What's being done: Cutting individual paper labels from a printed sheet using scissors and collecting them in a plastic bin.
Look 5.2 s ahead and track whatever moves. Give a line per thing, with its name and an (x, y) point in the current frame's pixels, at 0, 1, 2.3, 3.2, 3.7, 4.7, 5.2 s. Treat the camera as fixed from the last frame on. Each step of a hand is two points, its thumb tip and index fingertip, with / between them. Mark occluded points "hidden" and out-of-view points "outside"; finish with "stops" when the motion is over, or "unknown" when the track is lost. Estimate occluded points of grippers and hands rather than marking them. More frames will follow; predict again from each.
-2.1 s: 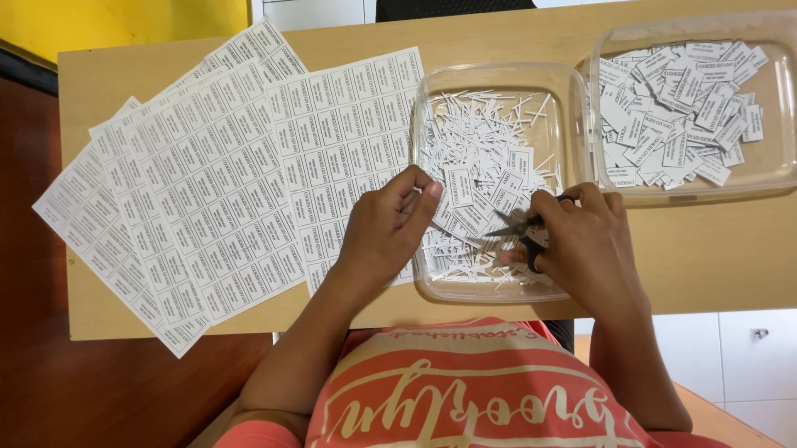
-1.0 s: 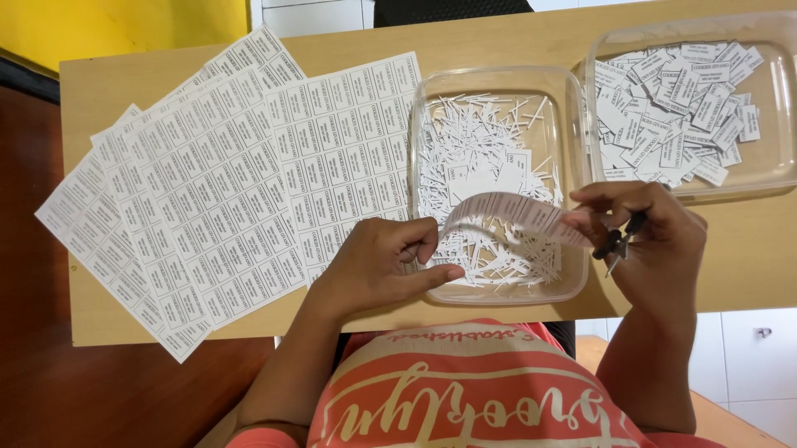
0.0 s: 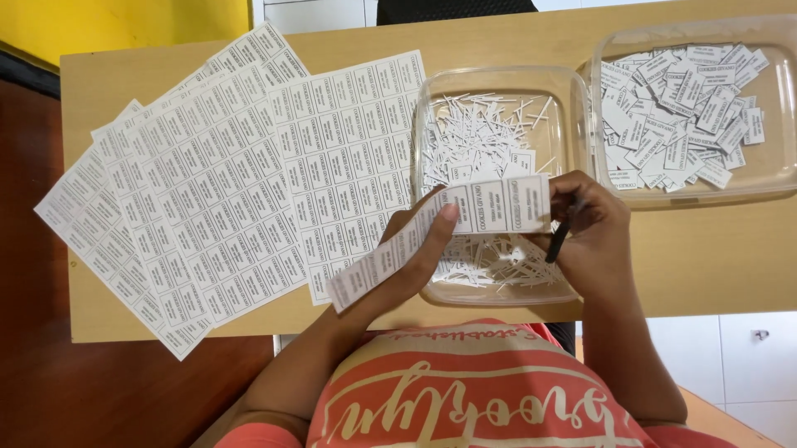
black-handled scissors: (562, 233) (527, 249) (515, 237) (562, 215) (510, 257) (516, 245) (520, 242)
strip of printed paper labels: (436, 224) (423, 206) (447, 214) (426, 233) (435, 208) (454, 219) (446, 233)
left hand: (455, 211)/(473, 225) (447, 204)/(447, 244) (457, 219)/(444, 260) (462, 231)/(442, 272) (443, 217)/(438, 266) (459, 231)/(447, 264) (461, 236)/(444, 269)
right hand: (513, 226)/(541, 202) (494, 280)/(488, 234) (495, 279)/(477, 239) (504, 227)/(511, 233) (490, 303)/(477, 252) (486, 282)/(504, 273) (481, 275)/(510, 273)

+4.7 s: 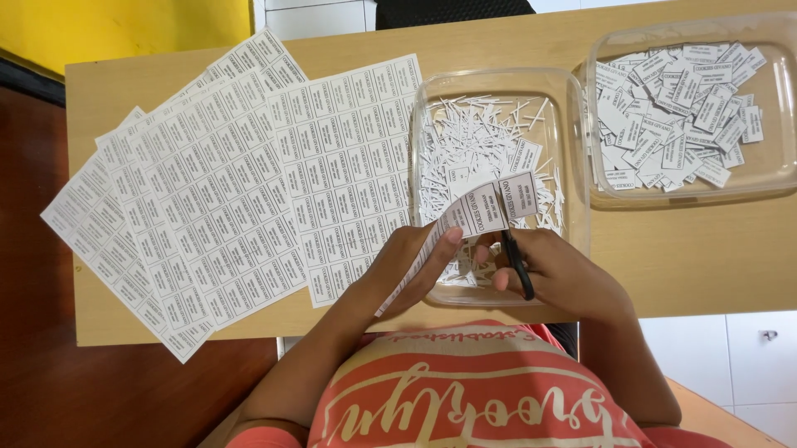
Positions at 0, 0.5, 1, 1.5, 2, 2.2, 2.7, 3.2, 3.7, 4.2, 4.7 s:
black-handled scissors: (512, 245) (516, 242) (527, 249) (504, 251) (507, 250) (508, 247) (523, 233) (510, 261) (500, 252) (502, 252) (508, 247)
strip of printed paper labels: (451, 220) (443, 234) (437, 205) (449, 211) (454, 221) (455, 220) (447, 236) (447, 200) (456, 207) (457, 209) (459, 226)
left hand: (455, 232)/(444, 265) (457, 237)/(441, 270) (446, 214)/(437, 264) (454, 220)/(444, 266) (452, 227)/(439, 271) (455, 230)/(439, 274) (455, 233)/(437, 278) (436, 211)/(433, 265) (435, 228)/(425, 276) (440, 229)/(430, 278) (453, 235)/(437, 278)
right hand: (482, 282)/(501, 273) (477, 275)/(507, 273) (506, 287)/(490, 237) (481, 299)/(466, 249) (483, 297)/(486, 272) (479, 283)/(487, 270) (486, 264)/(506, 262) (482, 311)/(475, 248) (482, 303)/(464, 249) (487, 302)/(470, 255) (484, 286)/(494, 270)

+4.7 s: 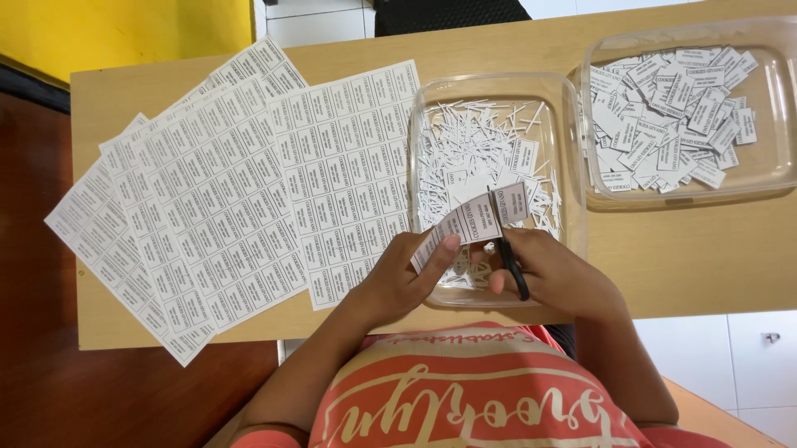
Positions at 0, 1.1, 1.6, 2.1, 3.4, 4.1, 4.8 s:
black-handled scissors: (506, 249) (495, 266) (499, 257) (499, 254) (493, 270) (489, 259) (492, 253)
strip of printed paper labels: (457, 228) (454, 198) (464, 207) (468, 217) (455, 199) (463, 207) (474, 223)
left hand: (451, 237)/(436, 280) (430, 224)/(424, 274) (435, 232)/(427, 275) (443, 235)/(439, 271) (436, 223)/(431, 259) (444, 233)/(436, 265) (461, 242)/(446, 274)
right hand: (483, 287)/(492, 272) (473, 308)/(467, 262) (487, 313)/(462, 258) (484, 305)/(482, 274) (472, 314)/(464, 270) (467, 307)/(454, 259) (468, 296)/(481, 278)

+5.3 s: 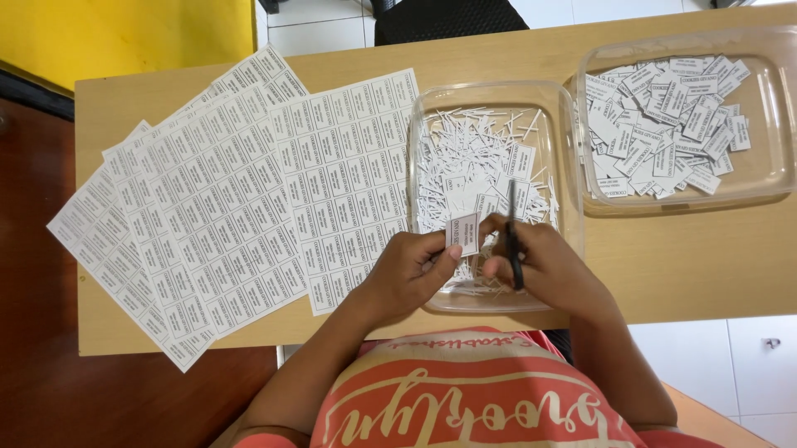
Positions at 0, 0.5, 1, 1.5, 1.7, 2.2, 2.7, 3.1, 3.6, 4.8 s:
black-handled scissors: (513, 236) (536, 174) (550, 168) (525, 190) (528, 187) (532, 183) (537, 174) (496, 211) (496, 204) (495, 202)
strip of printed paper labels: (462, 235) (479, 181) (465, 185) (466, 194) (467, 194) (469, 184) (470, 184) (447, 167) stops
left hand: (458, 249)/(440, 277) (467, 187)/(477, 179) (462, 192)/(455, 204) (472, 193)/(469, 206) (476, 197)/(471, 207) (467, 187)/(465, 207) (476, 191)/(465, 213) (450, 169)/(452, 198) (456, 178)/(454, 206) (451, 174)/(453, 202)
right hand: (480, 273)/(477, 244) (490, 192)/(498, 194) (495, 188)/(493, 180) (476, 199)/(485, 193) (481, 195)/(487, 193) (483, 197)/(490, 190) (485, 189)/(490, 186) (485, 245)/(466, 220) (488, 242)/(469, 219) (480, 236)/(464, 217)

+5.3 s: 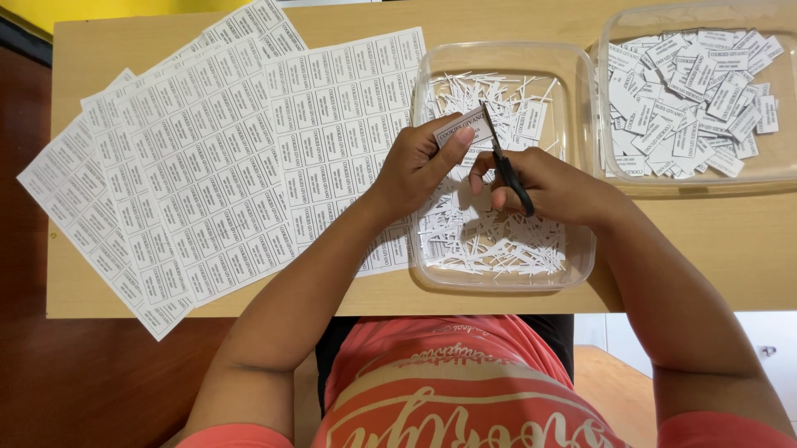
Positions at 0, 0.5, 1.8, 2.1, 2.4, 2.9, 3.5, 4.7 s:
black-handled scissors: (503, 163) (552, 133) (500, 172) (501, 171) (500, 170) (499, 168) stops
strip of printed paper labels: (462, 129) (474, 164) (464, 115) (465, 114) (464, 114) (460, 112) (459, 113) (475, 135)
left hand: (463, 130)/(460, 168) (483, 157)/(475, 181) (466, 132)/(456, 160) (464, 132)/(459, 159) (467, 132)/(463, 157) (463, 130)/(465, 154) (464, 128)/(464, 156) (477, 146)/(467, 175)
right hand: (481, 199)/(475, 188) (491, 156)/(497, 148) (484, 210)/(461, 183) (486, 212)/(463, 183) (484, 211)/(462, 180) (485, 208)/(463, 179) (479, 207)/(468, 189) (484, 205)/(475, 188)

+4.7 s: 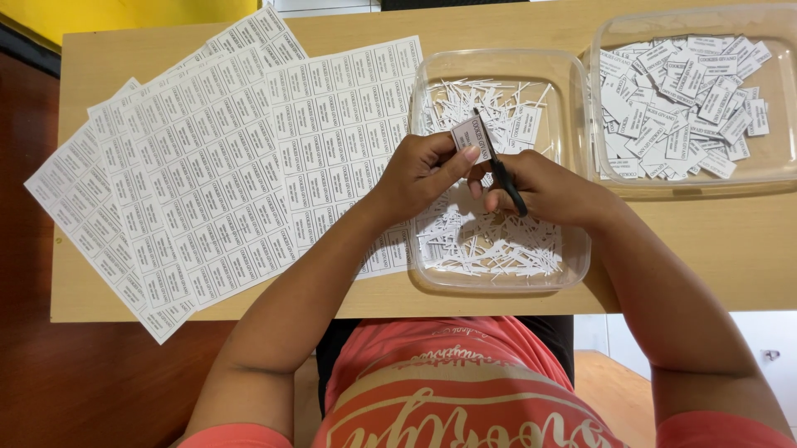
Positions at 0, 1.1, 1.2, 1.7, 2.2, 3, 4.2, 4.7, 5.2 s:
black-handled scissors: (498, 167) (496, 171) (497, 171) (498, 171) (500, 169) (499, 169) (535, 144) (498, 176) (499, 175)
strip of printed paper labels: (471, 139) (452, 124) (454, 125) (456, 126) (458, 127) (459, 130) (476, 150) (458, 119) (461, 121)
left hand: (472, 150)/(464, 178) (446, 126)/(453, 146) (447, 126)/(454, 147) (450, 129)/(456, 149) (451, 129)/(456, 150) (453, 133)/(458, 151) (478, 154)/(470, 164) (457, 130)/(461, 146) (458, 134)/(463, 147)
right hand: (480, 207)/(472, 191) (481, 206)/(462, 189) (481, 204)/(462, 188) (485, 204)/(460, 184) (488, 202)/(460, 181) (485, 204)/(458, 182) (485, 164)/(487, 154) (483, 207)/(465, 184) (486, 212)/(458, 188)

